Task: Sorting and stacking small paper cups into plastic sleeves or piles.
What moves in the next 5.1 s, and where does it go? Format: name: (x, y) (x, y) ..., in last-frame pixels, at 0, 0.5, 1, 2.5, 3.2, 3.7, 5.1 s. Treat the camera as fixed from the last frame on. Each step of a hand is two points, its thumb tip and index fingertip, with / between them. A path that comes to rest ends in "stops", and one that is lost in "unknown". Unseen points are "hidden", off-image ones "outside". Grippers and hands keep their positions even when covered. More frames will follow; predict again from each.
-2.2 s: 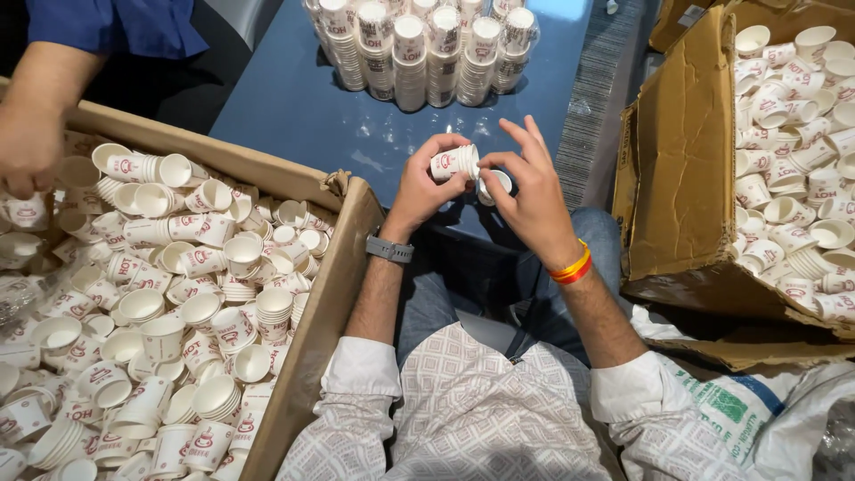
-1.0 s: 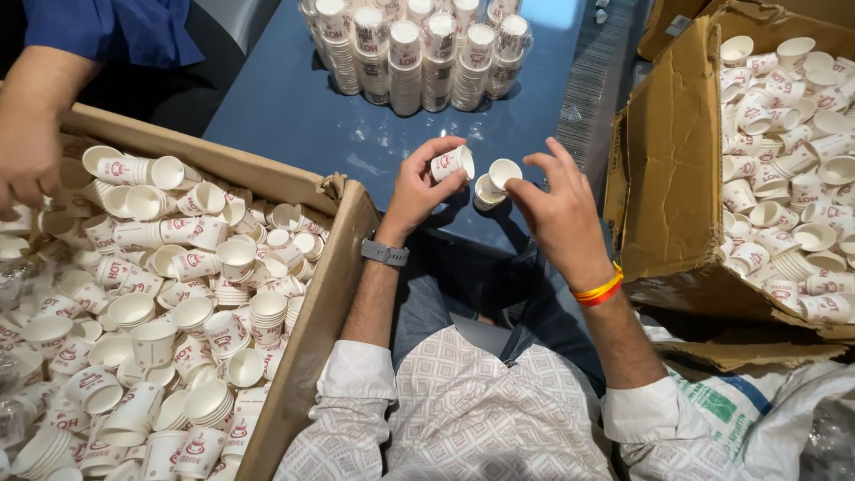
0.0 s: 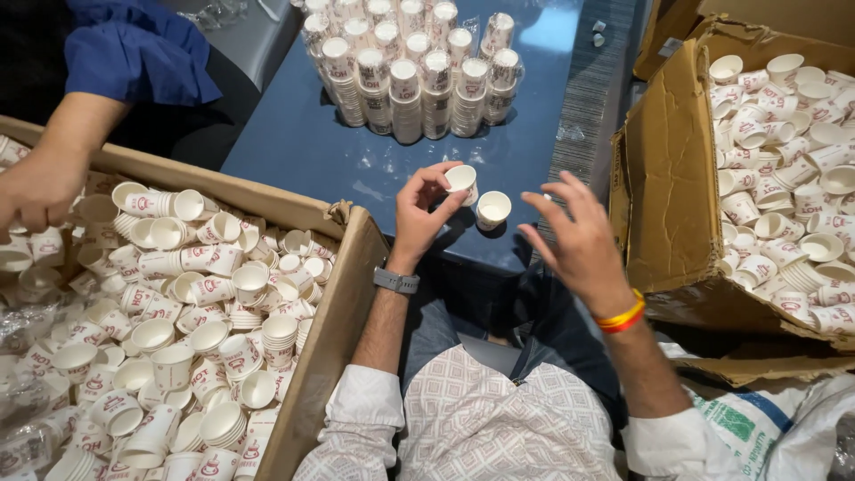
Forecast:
white paper cup with red print: hidden hidden hidden (782, 218) (750, 237) (776, 222) (789, 210)
left hand: (465, 197)/(452, 187) (506, 217)/(505, 172) (509, 224)/(493, 166) (500, 212)/(485, 168) (500, 205)/(489, 173) stops
right hand: (532, 224)/(535, 196) (738, 250)/(753, 223) (742, 234)/(755, 233) (760, 217)/(807, 212) (732, 238)/(767, 227) (755, 226)/(784, 209) (781, 214)/(800, 199)

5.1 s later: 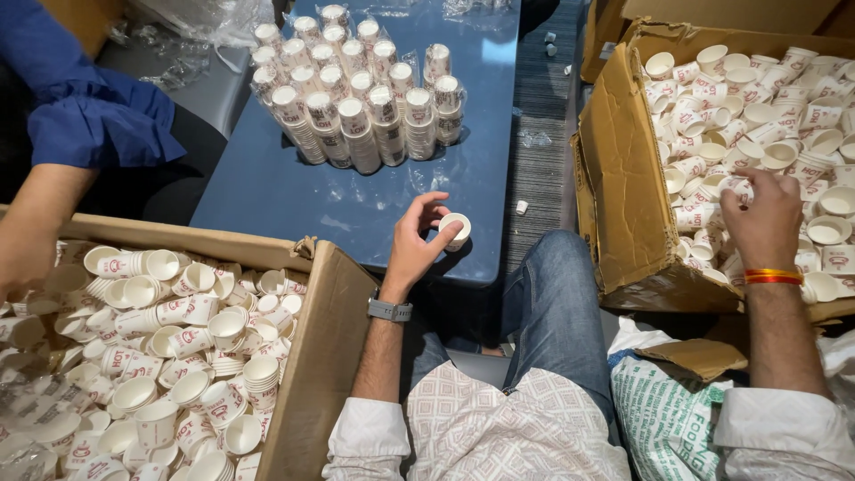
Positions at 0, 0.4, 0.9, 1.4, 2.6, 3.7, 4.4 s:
white paper cup with red print: (737, 190) (755, 184) (469, 214) hidden hidden hidden hidden
left hand: (459, 223)/(446, 195) (474, 247)/(452, 196) (469, 245)/(455, 199) (469, 243)/(454, 197) stops
right hand: (730, 195)/(746, 178) (749, 186)/(763, 175) (481, 230)/(482, 221) (510, 222)/(507, 176) (714, 172)/(751, 156) (655, 149)/(660, 131) (669, 173)/(677, 151)

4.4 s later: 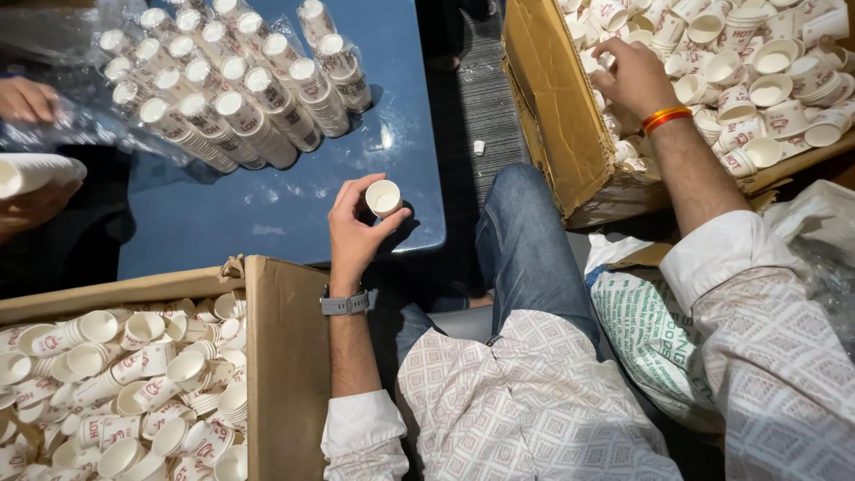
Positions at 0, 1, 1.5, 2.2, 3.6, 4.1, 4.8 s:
small bunch of paper cups: hidden (629, 44) (510, 58) (365, 178) hidden hidden hidden
few nested paper cups: hidden hidden hidden hidden (611, 100) (626, 72) (632, 27)
right hand: (595, 77)/(596, 52) (619, 70)/(619, 55) (525, 88)/(516, 76) (382, 197)/(356, 172) (611, 89)/(617, 83) (629, 68)/(623, 59) (643, 33)/(630, 21)

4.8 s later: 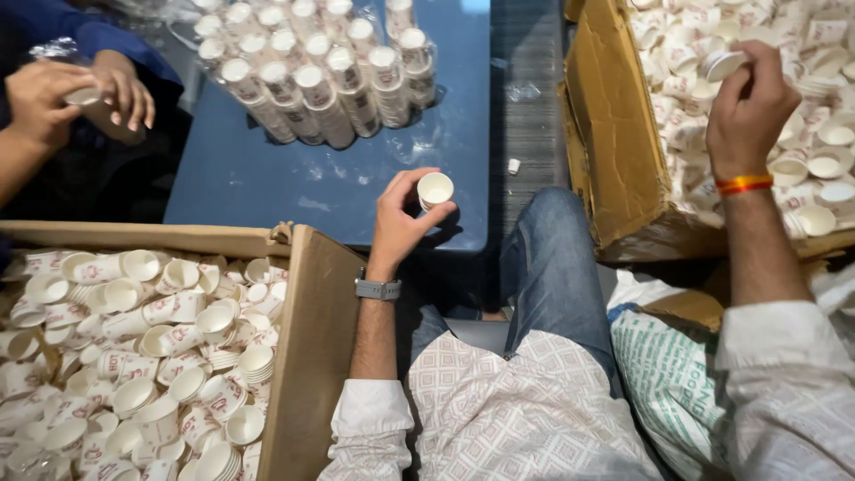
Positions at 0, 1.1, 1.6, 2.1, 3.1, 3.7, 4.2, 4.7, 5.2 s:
few nested paper cups: hidden hidden hidden hidden (581, 76) (428, 181) hidden hidden hidden

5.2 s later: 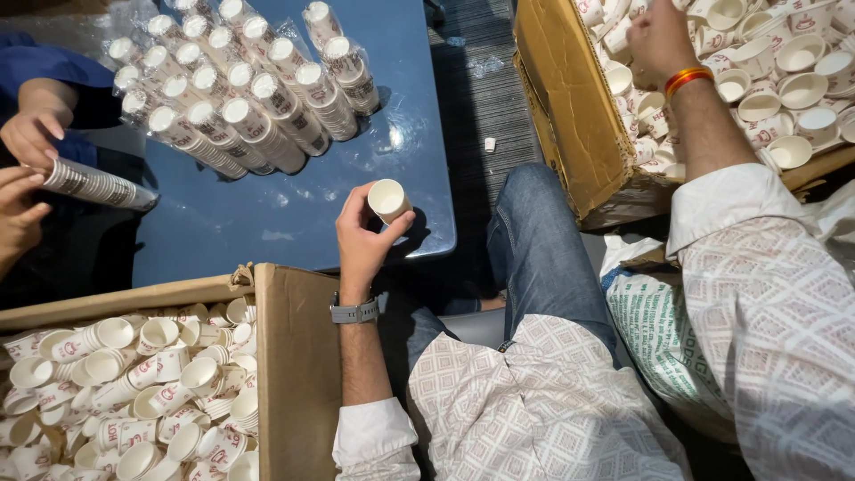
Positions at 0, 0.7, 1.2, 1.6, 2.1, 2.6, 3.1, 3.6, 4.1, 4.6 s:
long bunch of nested paper cups: hidden hidden hidden hidden hidden (652, 2) (530, 16) (376, 176) (374, 181) (377, 190)
right hand: (639, 31)/(642, 15) (608, 25)/(611, 23) (623, 7)/(630, 8) (627, 35)/(625, 12) (619, 59)/(629, 51) (632, 30)/(644, 24) (541, 55)/(545, 32) (397, 213)/(392, 199) (403, 205)/(376, 198) (399, 213)/(375, 203)

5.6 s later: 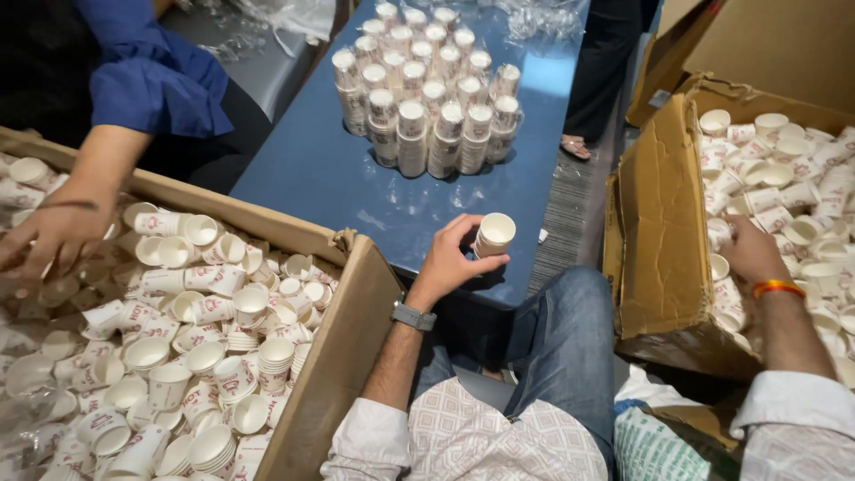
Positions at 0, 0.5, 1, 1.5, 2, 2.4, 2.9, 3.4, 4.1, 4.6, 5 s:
growing stack of white paper cups: (493, 235) (497, 232) (495, 226) (493, 229) (496, 228) (499, 226) (499, 224) (496, 229) (470, 172) (513, 238) (514, 234)
white paper cup with red print: (719, 234) (713, 198) (704, 135) (495, 220) hidden hidden hidden hidden hidden hidden hidden
white paper cup with red print: hidden hidden hidden hidden hidden hidden (784, 155) (508, 214) hidden hidden hidden
left hand: (506, 258)/(493, 223) (508, 258)/(495, 220) (507, 254)/(493, 215) (501, 254)/(489, 216) (509, 252)/(497, 217) (512, 251)/(499, 217) (513, 250)/(500, 214) (506, 245)/(494, 211) (477, 206)/(463, 170) (511, 271)/(501, 232) (511, 266)/(499, 230)

